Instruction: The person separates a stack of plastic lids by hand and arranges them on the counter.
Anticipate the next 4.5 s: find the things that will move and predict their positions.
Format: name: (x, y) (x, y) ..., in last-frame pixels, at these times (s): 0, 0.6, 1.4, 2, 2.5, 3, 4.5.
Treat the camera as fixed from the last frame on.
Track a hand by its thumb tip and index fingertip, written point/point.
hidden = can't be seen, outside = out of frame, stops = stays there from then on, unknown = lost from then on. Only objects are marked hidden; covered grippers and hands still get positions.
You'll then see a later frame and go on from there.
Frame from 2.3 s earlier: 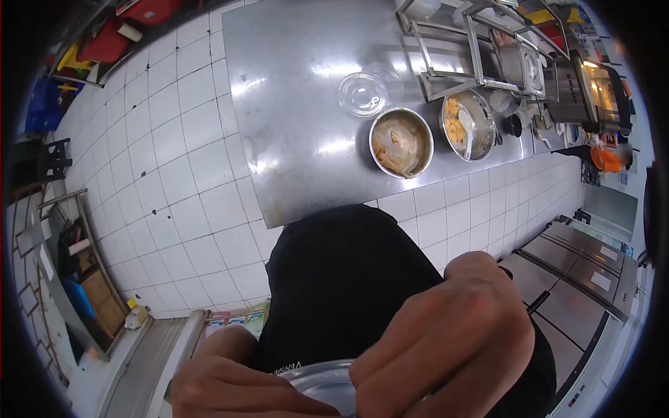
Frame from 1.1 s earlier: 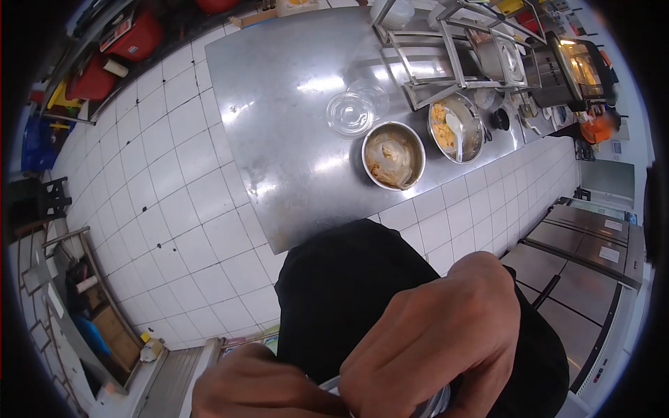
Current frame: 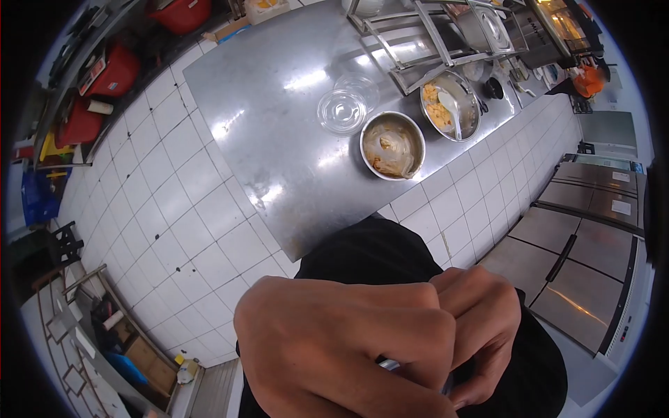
clear round plastic lid: (402, 371) (386, 365) (367, 332) (355, 309) (306, 166) stops
stack of clear plastic lids: (366, 5) (366, 5) (366, 5) (366, 5) (366, 5) outside (263, 217)
left hand: outside outside/(398, 410) outside (251, 280)/(274, 221) (295, 138)/(290, 136) outside (256, 235)/(288, 214)
right hand: (446, 407)/(424, 380) (420, 402)/(399, 363) (444, 387)/(410, 326) (355, 257)/(371, 237) (383, 2)/(392, 7) outside/(374, 2) (297, 232)/(292, 223)

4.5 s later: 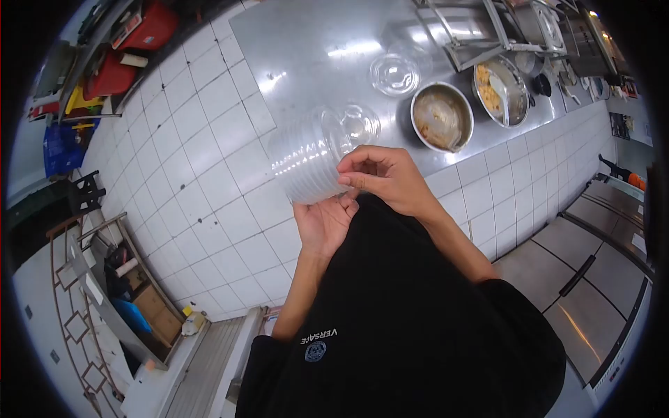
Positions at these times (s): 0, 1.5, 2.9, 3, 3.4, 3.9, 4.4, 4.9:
stack of clear plastic lids: (308, 159) (343, 182) (347, 175) (348, 177) (357, 171) (396, 186) (402, 176) (403, 183)
left hand: (295, 180)/(333, 163) (328, 192)/(316, 170) (364, 200)/(360, 199) (364, 199)/(361, 197) (367, 188)/(365, 183) (381, 190)/(376, 181) (388, 181)/(380, 168) (390, 196)/(387, 179)
right hand: (345, 178)/(340, 169) (368, 190)/(370, 189) (366, 199)/(375, 201) (366, 197)/(373, 200) (370, 185)/(373, 188) (382, 185)/(379, 189) (388, 174)/(388, 175) (394, 189)/(390, 195)

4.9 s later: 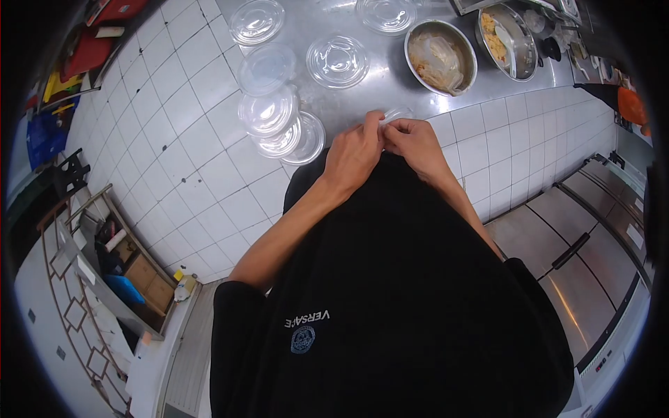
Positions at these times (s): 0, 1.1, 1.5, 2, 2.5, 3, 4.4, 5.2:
stack of clear plastic lids: (395, 121) (387, 107) (374, 98) (375, 114) (389, 117) (392, 121) (395, 127) (388, 122)
nested clear plastic lids: (268, 69) (322, 63) stops
left hand: (380, 137)/(377, 117) (339, 95)/(311, 60) (378, 123)/(370, 108) (379, 142)/(370, 133) (378, 138)/(368, 128) (375, 134)/(363, 122) (377, 138)/(366, 130) (377, 142)/(365, 133)
right hand: (384, 129)/(380, 137) (399, 110)/(396, 113) (387, 107)/(382, 111) (372, 126)/(377, 138) (375, 126)/(375, 135) (374, 127)/(376, 136) (381, 136)/(384, 140) (380, 134)/(380, 145)

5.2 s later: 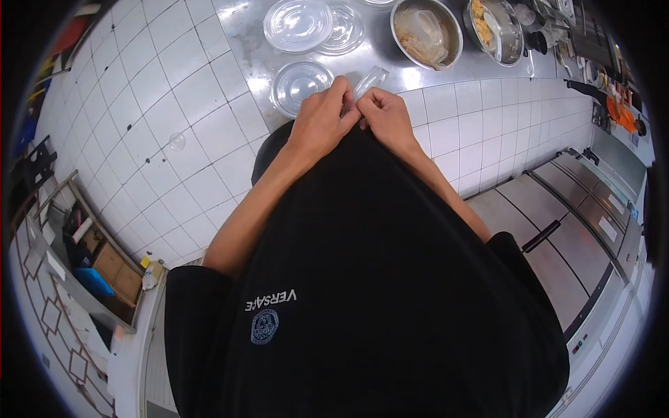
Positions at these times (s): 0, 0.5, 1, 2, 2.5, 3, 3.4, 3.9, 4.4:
stack of clear plastic lids: (369, 88) (363, 85) (362, 83) (385, 94) (374, 87) (381, 90) (386, 94) stops
left hand: (357, 107)/(344, 97) (348, 100)/(341, 86) (355, 98)/(349, 92) (384, 114)/(368, 105) (384, 106)/(365, 103) (381, 114)/(368, 107) (376, 111)/(366, 104) (373, 110)/(361, 106) (373, 116)/(365, 108)
right hand: (359, 100)/(358, 111) (359, 101)/(355, 99) (368, 93)/(356, 94) (385, 105)/(380, 114) (386, 98)/(379, 100) (379, 105)/(382, 109) (385, 107)/(387, 110) (372, 106)/(375, 114) (376, 110)/(377, 120)

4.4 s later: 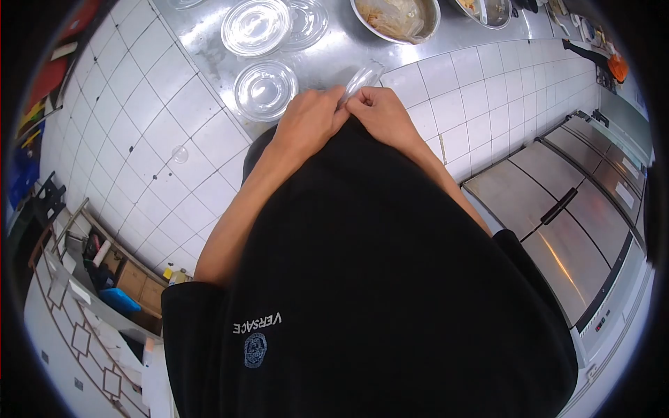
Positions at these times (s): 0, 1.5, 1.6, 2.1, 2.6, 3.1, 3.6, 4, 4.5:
left hand: (345, 108)/(337, 100) (338, 107)/(332, 101) (338, 108)/(326, 105) (328, 111)/(322, 109) (333, 110)/(327, 110) (334, 114)/(326, 113) (325, 112)/(319, 112) (326, 115)/(320, 116) (333, 114)/(327, 117)
right hand: (348, 100)/(353, 110) (345, 108)/(348, 111) (345, 110)/(349, 113) (340, 113)/(343, 117) (346, 109)/(351, 117) (340, 119)/(346, 122) (338, 119)/(344, 126) (339, 122)/(343, 126) (338, 125)/(344, 121)

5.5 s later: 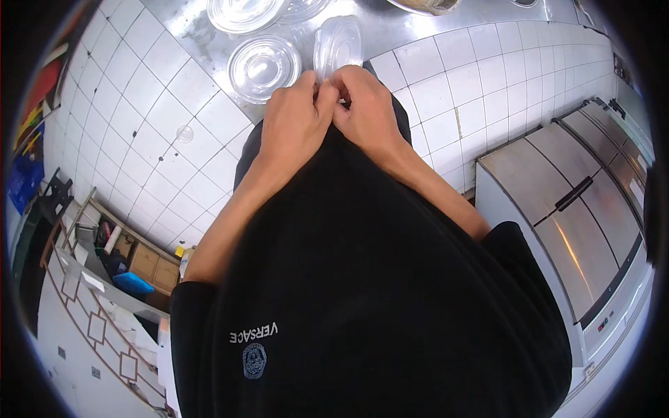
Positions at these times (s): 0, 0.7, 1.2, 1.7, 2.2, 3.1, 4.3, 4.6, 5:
stack of clear plastic lids: (338, 49) (372, 29) (431, 75) (438, 125) (293, 197) (286, 248) (234, 238) (230, 230) (250, 148)
left hand: (331, 82)/(315, 97) (340, 98)/(305, 128) (356, 177)/(337, 193) (360, 221)/(341, 222) (356, 261)/(305, 258) (356, 309)/(331, 298) (274, 320)/(219, 332) (267, 310)/(213, 319) (238, 260)/(207, 244)
right hand: (328, 94)/(338, 89) (329, 116)/(356, 108) (361, 196)/(397, 177) (402, 217)/(422, 228) (381, 280)/(368, 250) (380, 328)/(350, 301) (308, 288)/(299, 263) (303, 292)/(304, 264) (292, 232)/(302, 201)

